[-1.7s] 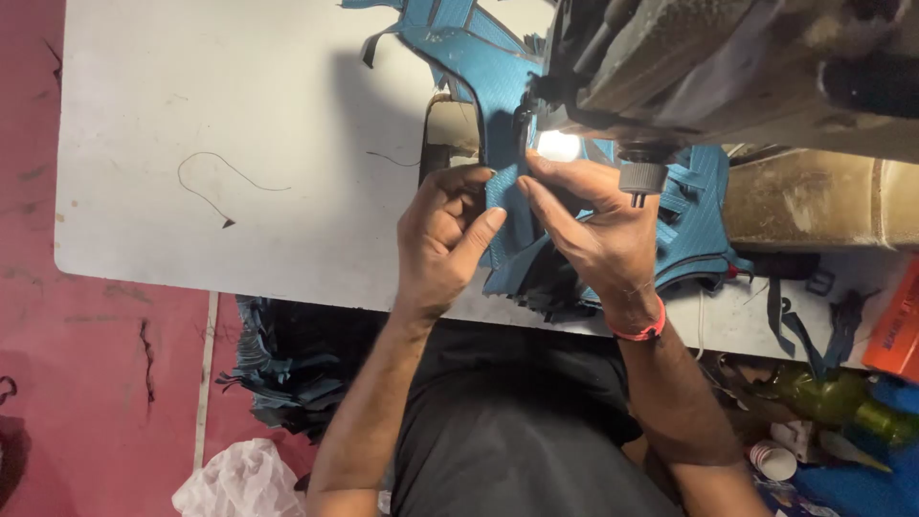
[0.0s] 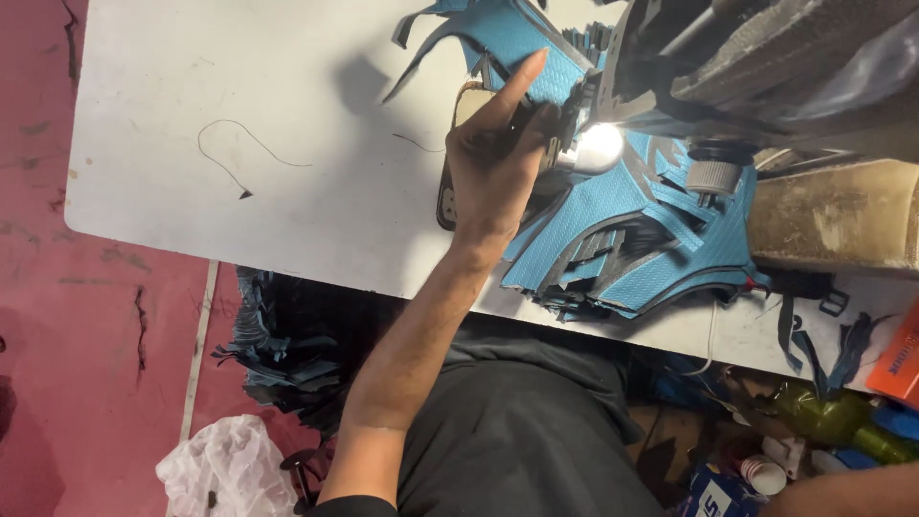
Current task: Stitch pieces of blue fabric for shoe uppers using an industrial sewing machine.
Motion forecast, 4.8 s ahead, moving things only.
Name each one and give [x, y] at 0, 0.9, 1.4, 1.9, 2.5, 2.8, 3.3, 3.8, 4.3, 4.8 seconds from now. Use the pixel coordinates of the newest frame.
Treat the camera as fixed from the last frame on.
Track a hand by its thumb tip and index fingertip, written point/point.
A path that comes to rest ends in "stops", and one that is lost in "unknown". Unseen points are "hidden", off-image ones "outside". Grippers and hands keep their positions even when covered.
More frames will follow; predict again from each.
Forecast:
blue fabric shoe upper: [510, 40] [526, 50] [524, 44] [483, 21] stops
blue fabric shoe upper: hidden hidden hidden hidden [563, 242] [522, 233] [527, 198] [531, 164] [530, 144] [520, 116]
left hand: [555, 119]/[542, 57] [571, 118]/[559, 63] [573, 114]/[559, 60] [582, 80]/[601, 34] [535, 210]/[541, 136] [512, 203]/[502, 135] [519, 204]/[503, 139] [526, 209]/[510, 146] [527, 187]/[499, 129] [535, 202]/[506, 162]

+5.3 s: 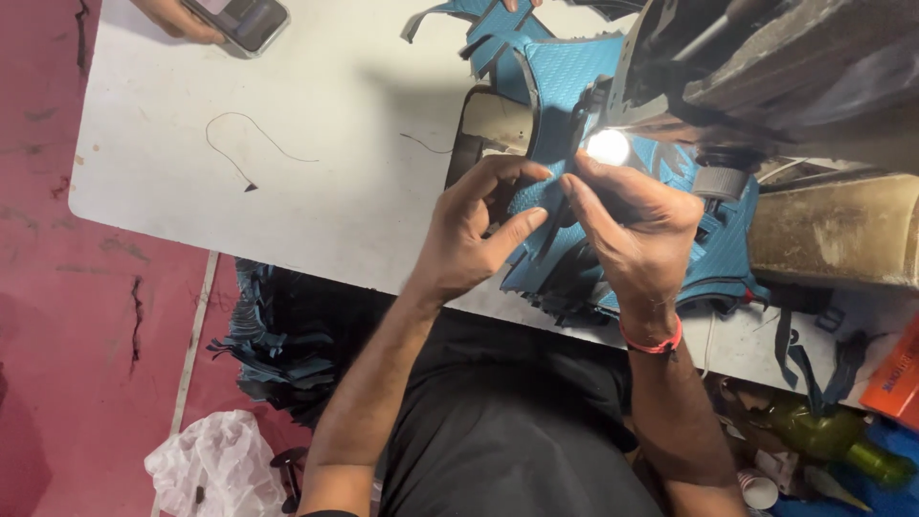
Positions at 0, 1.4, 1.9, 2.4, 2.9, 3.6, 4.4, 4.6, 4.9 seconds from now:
blue fabric shoe upper: [564, 79] [569, 40] [581, 36] [583, 54] [566, 48] stops
blue fabric shoe upper: hidden hidden [740, 247] [740, 216] [840, 276] [559, 261] [548, 259] [548, 259] [555, 242]
left hand: [542, 218]/[543, 174] [575, 121]/[566, 64] [580, 125]/[562, 29] [590, 127]/[570, 24] [658, 283]/[670, 226] [568, 197]/[565, 152] [561, 170]/[560, 128] [559, 172]/[559, 129] [557, 133]/[518, 71]
right hand: [571, 180]/[582, 154] [877, 294]/[910, 300] [791, 260]/[803, 238] [720, 222]/[753, 197] [788, 326]/[838, 299] [585, 211]/[599, 178] [904, 337]/[909, 344] outside [582, 220]/[620, 174]

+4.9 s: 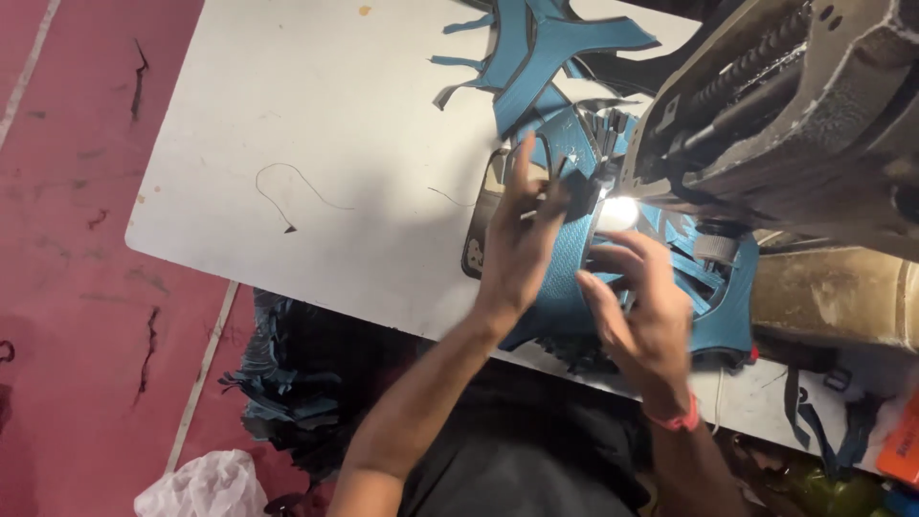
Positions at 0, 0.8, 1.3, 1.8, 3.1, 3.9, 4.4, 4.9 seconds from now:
blue fabric shoe upper: [564, 136] [540, 59] [500, 50] [608, 19] [558, 69] stops
blue fabric shoe upper: [560, 287] [563, 266] [562, 278] [562, 278] [561, 220] [553, 207] [565, 157] [576, 135]
left hand: [564, 193]/[531, 139] [546, 78]/[541, 23] [433, 87]/[459, 93] [544, 124]/[537, 47] [566, 253]/[554, 193] [556, 244]/[559, 204] [562, 207]/[561, 176] [568, 188]/[565, 155]
right hand: [584, 269]/[618, 231] [587, 276]/[612, 231] [651, 315]/[676, 277] [667, 308]/[700, 273] [586, 237]/[598, 206] [579, 235]/[586, 209] [569, 256]/[576, 219] [575, 236]/[576, 208]

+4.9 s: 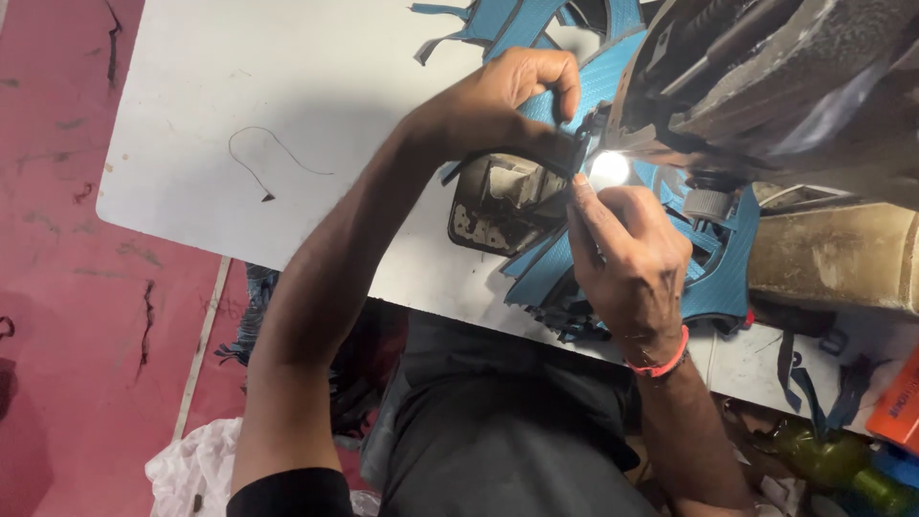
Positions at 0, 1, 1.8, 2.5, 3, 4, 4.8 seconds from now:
blue fabric shoe upper: [574, 98] [529, 99] [540, 118] [539, 147] [538, 172] [573, 109] [518, 72]
left hand: [565, 157]/[561, 120] [569, 164]/[564, 128] [561, 184]/[562, 149] [564, 169]/[558, 138] [560, 201]/[550, 163] [539, 218]/[544, 170] [563, 172]/[563, 115]

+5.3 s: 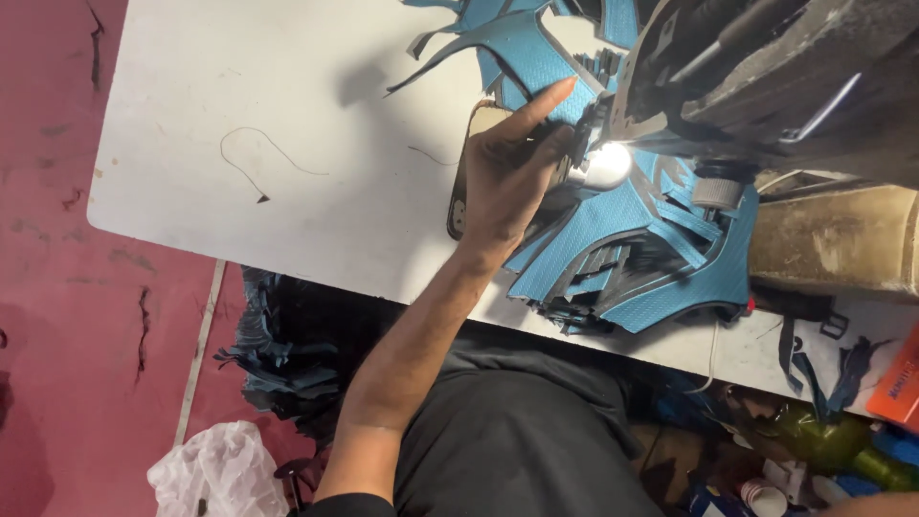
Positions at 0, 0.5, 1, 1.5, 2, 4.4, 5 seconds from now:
blue fabric shoe upper: [528, 55] [517, 33] [497, 8] stops
blue fabric shoe upper: [718, 273] [723, 259] [524, 253] [535, 198] [546, 163] [563, 63] [566, 60]
blue fabric shoe upper: hidden hidden [720, 276] [720, 276] [720, 276] [720, 276] [750, 239]
left hand: [574, 138]/[568, 85] [566, 73]/[606, 51] [541, 217]/[533, 145] [535, 213]/[528, 150] [540, 211]/[524, 150] [566, 139]/[558, 101] [528, 177]/[519, 119]

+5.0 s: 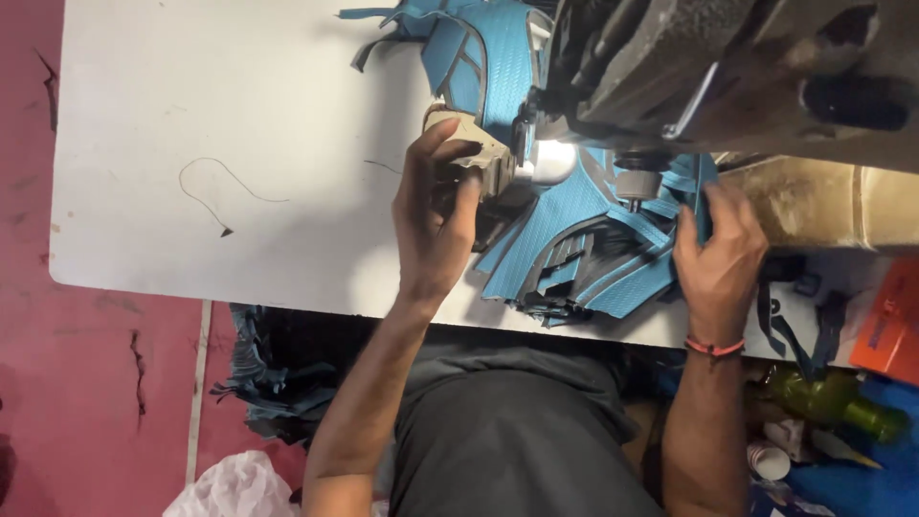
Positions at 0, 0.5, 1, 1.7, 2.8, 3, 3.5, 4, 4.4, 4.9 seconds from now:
blue fabric shoe upper: [505, 57] [505, 57] [505, 57] [505, 57] outside [505, 17] [429, 45] stops
blue fabric shoe upper: [692, 215] [773, 264] [497, 253] [496, 258] [487, 245] [497, 252] [484, 226] [482, 216] [474, 203] [474, 126]
left hand: [472, 179]/[454, 124] [514, 241]/[517, 220] [489, 224]/[473, 178] [502, 187]/[489, 152] outside [439, 6]/outside [505, 257]/[460, 198] [501, 257]/[448, 176] [488, 231]/[477, 184] [475, 179]/[467, 147]
right hand: [686, 211]/[703, 190] [741, 257]/[781, 229] [516, 249]/[536, 195] unknown

